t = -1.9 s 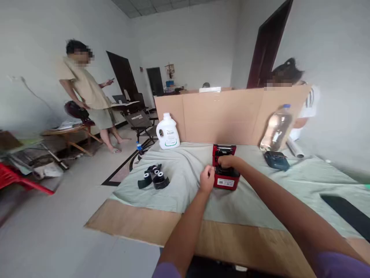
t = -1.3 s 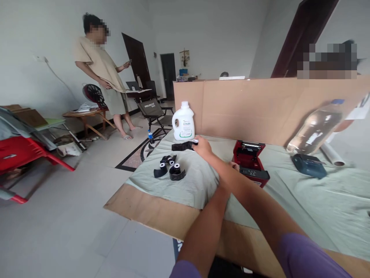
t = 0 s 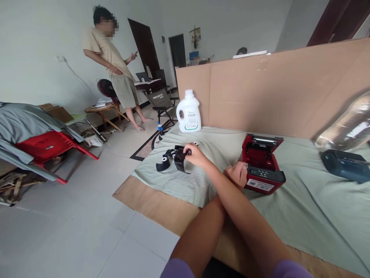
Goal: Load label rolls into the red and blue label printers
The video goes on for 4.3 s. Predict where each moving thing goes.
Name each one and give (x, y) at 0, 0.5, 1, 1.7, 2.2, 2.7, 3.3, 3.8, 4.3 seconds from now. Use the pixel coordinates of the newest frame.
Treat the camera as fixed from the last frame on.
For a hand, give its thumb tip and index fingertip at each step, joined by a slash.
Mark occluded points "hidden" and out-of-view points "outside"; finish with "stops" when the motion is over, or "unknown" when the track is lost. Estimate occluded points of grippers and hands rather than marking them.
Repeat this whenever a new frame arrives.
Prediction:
black label roll: (182, 158) (187, 152) (227, 156) (264, 169) (259, 168) (263, 174) hidden hidden hidden
left hand: (244, 168)/(247, 166) (243, 167)/(247, 167) (234, 160)/(232, 156) (266, 182)/(260, 190) (258, 174)/(248, 173) (261, 178)/(262, 173) (269, 184)/(275, 178) (243, 165)/(245, 156) (244, 167)/(250, 163)
right hand: (187, 157)/(184, 154) (191, 150)/(188, 146) (232, 152)/(228, 150) (272, 162)/(260, 154) (266, 163)/(253, 156) (278, 145)/(278, 147) (276, 162)/(274, 151) (279, 167)/(272, 156) (278, 168)/(273, 156)

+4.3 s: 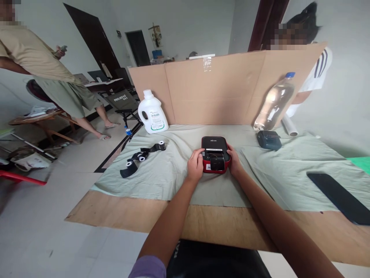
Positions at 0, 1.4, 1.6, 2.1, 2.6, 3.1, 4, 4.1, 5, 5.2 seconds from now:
red and black label printer: (216, 154) (214, 155) (216, 153) (170, 130) (160, 135) stops
dark blue label printer: (269, 140) (269, 140) (269, 140) (269, 140) (269, 140) (269, 140) (267, 138) (261, 140) (211, 159) (212, 159)
black label roll with long tail: (159, 146) (157, 167) (161, 162) stops
left hand: (200, 155)/(205, 150) (180, 161)/(180, 151) (203, 160)/(201, 150) (159, 132)/(161, 132) (150, 135)/(150, 135) (201, 185)/(203, 173) (228, 178)/(224, 185) (229, 177)/(225, 183) (202, 162)/(207, 155) (202, 163)/(206, 154)
right hand: (226, 150)/(223, 141) (227, 159)/(225, 148) (217, 169)/(223, 148) (168, 141)/(175, 122) (163, 143)/(166, 131) (232, 174)/(228, 169) (259, 142)/(277, 140) (253, 143)/(271, 139) (207, 169)/(220, 152) (207, 169)/(219, 153)

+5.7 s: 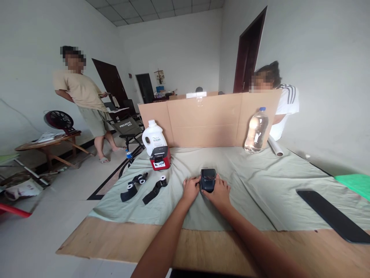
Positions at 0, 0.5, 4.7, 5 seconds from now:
left hand: (197, 184)/(202, 177) (193, 187)/(203, 177) (198, 165)/(197, 161) (203, 176)/(202, 171)
right hand: (205, 188)/(215, 174) (205, 189)/(216, 175) (224, 158)/(221, 153) (216, 170)/(216, 164)

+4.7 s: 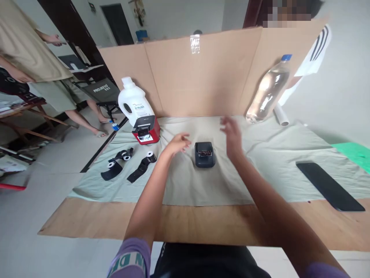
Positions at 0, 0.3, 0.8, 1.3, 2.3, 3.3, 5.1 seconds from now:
left hand: (192, 140)/(191, 134) (197, 151)/(197, 145) (196, 151)/(197, 147) (198, 151)/(197, 147) (192, 159)/(197, 153) (196, 145)/(196, 135) (160, 129)/(158, 123)
right hand: (224, 130)/(221, 124) (213, 144)/(214, 137) (213, 143)/(214, 136) (213, 143)/(215, 135) (215, 143)/(216, 139) (214, 144)/(214, 141) (219, 143)/(216, 141)

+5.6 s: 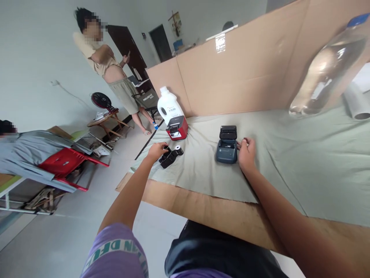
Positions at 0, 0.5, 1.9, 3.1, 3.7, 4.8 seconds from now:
black label roll with long tail: (175, 154) (180, 149) (226, 148) hidden hidden hidden
left hand: (169, 151)/(169, 146) (185, 147)/(183, 143) (222, 152)/(220, 146) (225, 157)/(227, 156) (218, 150)/(221, 147) (223, 166)/(224, 148)

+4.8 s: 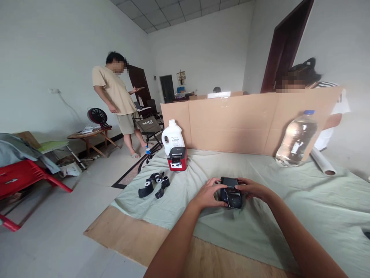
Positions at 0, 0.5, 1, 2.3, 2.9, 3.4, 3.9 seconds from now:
red and black label printer: (177, 159) (177, 159) (177, 159) (178, 157) (227, 174) (228, 185) (228, 185)
dark blue label printer: (230, 193) (229, 191) (286, 175) (289, 173) stops
left hand: (228, 209)/(228, 187) (231, 207)/(231, 182) (290, 185)/(289, 167) (170, 158)/(171, 157) (215, 174)/(214, 166) (217, 188)/(215, 178) (217, 188)/(214, 177)
right hand: (234, 186)/(233, 182) (236, 180)/(236, 176) (301, 161)/(288, 165) (175, 165)/(184, 149) (226, 185)/(238, 164) unknown

